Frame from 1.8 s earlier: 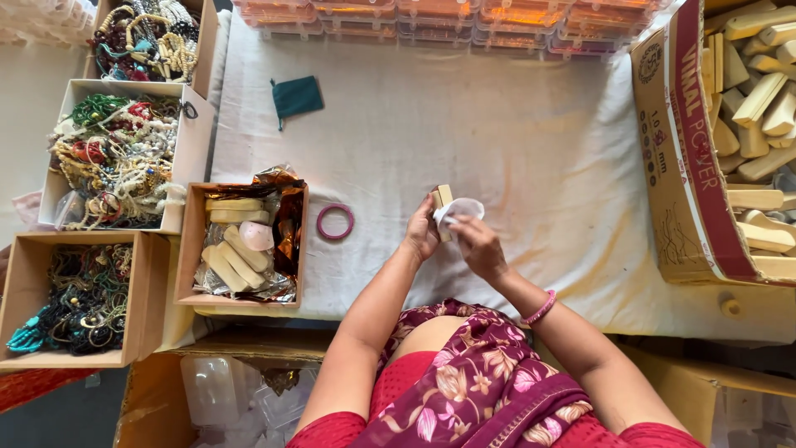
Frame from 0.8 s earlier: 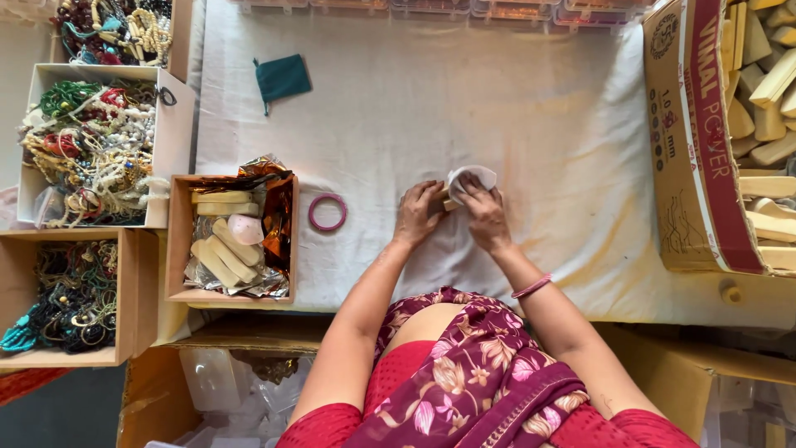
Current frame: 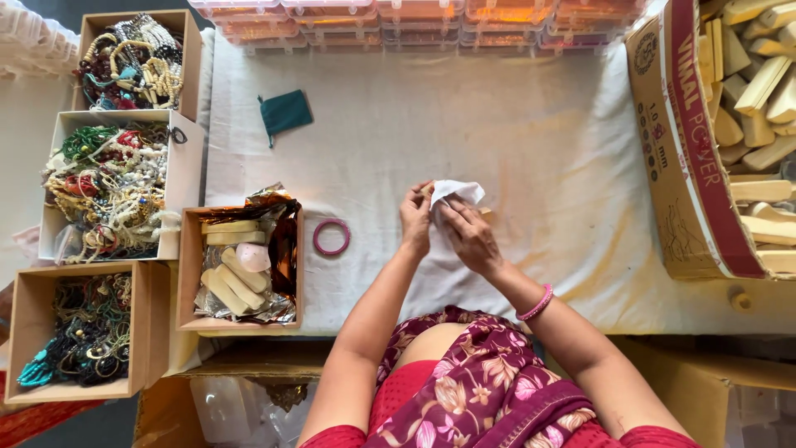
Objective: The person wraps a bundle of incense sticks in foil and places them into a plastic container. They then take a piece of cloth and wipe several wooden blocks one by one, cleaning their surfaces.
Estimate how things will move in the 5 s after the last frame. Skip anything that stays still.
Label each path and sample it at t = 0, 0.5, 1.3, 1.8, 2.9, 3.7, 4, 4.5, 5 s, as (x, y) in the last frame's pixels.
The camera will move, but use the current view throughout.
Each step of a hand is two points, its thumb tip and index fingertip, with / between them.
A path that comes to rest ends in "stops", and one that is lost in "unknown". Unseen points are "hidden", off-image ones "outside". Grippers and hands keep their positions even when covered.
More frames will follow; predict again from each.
white wiping cloth: (455, 195) (437, 225) (431, 206) (433, 210) (450, 217) (432, 218) (446, 210) (427, 225) (449, 200)
pale wooden block: (423, 205) (412, 197) (424, 195) (433, 194) (427, 221) (438, 218) (432, 227) (439, 214) (435, 226)
left hand: (432, 188)/(433, 181) (405, 183)/(396, 172) (437, 195)/(446, 189) (421, 189)/(433, 179) (419, 205)/(424, 195) (410, 202)/(435, 216) (405, 203)/(434, 211) (403, 201)/(437, 206) (416, 203)/(439, 210)
right hand: (450, 222)/(441, 206) (439, 237)/(434, 219) (438, 215)/(434, 195) (449, 213)/(443, 193) (458, 221)/(448, 207) (445, 229)/(436, 214) (449, 225)/(439, 210) (435, 234)/(419, 221) (448, 215)/(441, 192)

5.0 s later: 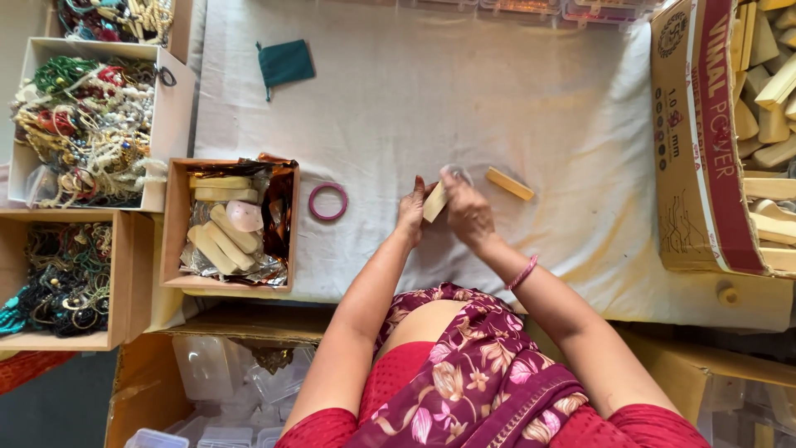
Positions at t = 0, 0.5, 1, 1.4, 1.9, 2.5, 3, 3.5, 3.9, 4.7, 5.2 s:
white wiping cloth: (455, 177) (433, 203) (450, 177) (448, 182) (435, 199) (433, 197) (471, 160) (462, 193) (459, 191) (508, 182) (437, 204)
pale wooden block: (435, 202) (441, 194) (433, 202) (432, 204) (439, 184) (438, 178) (446, 187) (449, 189) (442, 187) (441, 191) (444, 207)
tan wooden block: (510, 184) (510, 184) (510, 184) (510, 184) (510, 184) (510, 184) (510, 184) (510, 184) (510, 184) (501, 186) (444, 175)
left hand: (419, 177)/(440, 184) (412, 176)/(440, 185) (415, 175)/(439, 184) (416, 178)/(438, 186) (428, 185)/(439, 174) (425, 167)/(442, 158) (438, 170)/(457, 179) (441, 175)/(453, 163) (434, 170)/(449, 162) (442, 180)/(439, 169) (429, 165)/(441, 153)
right hand: (453, 192)/(448, 168) (433, 225)/(415, 202) (445, 197)/(434, 175) (447, 198)/(441, 171) (443, 214)/(429, 205) (440, 217)/(427, 210) (468, 189)/(456, 175) (468, 195)/(471, 180) (468, 191)/(470, 175) (504, 181)/(507, 163) (439, 217)/(439, 189)

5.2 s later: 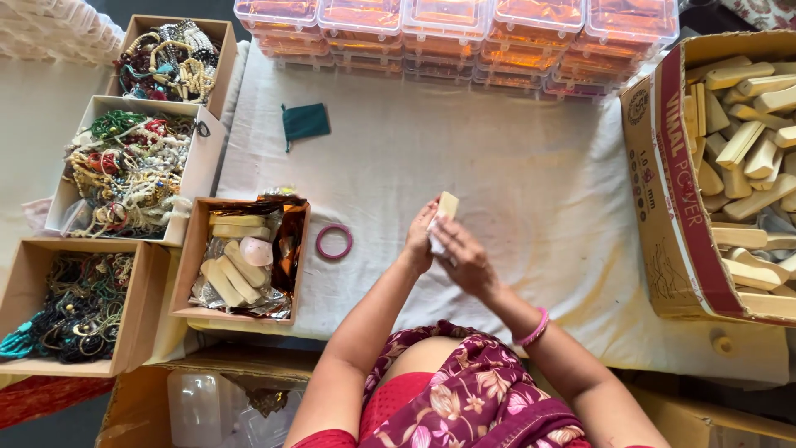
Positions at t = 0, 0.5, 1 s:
white wiping cloth: (439, 236) (467, 203) hidden
pale wooden block: (447, 247) (449, 263) (452, 280)
left hand: (433, 207)/(443, 197) (440, 209)/(449, 209) (465, 268)/(462, 266)
right hand: (441, 249)/(441, 223) (467, 214)/(465, 198) (456, 238)/(447, 231)

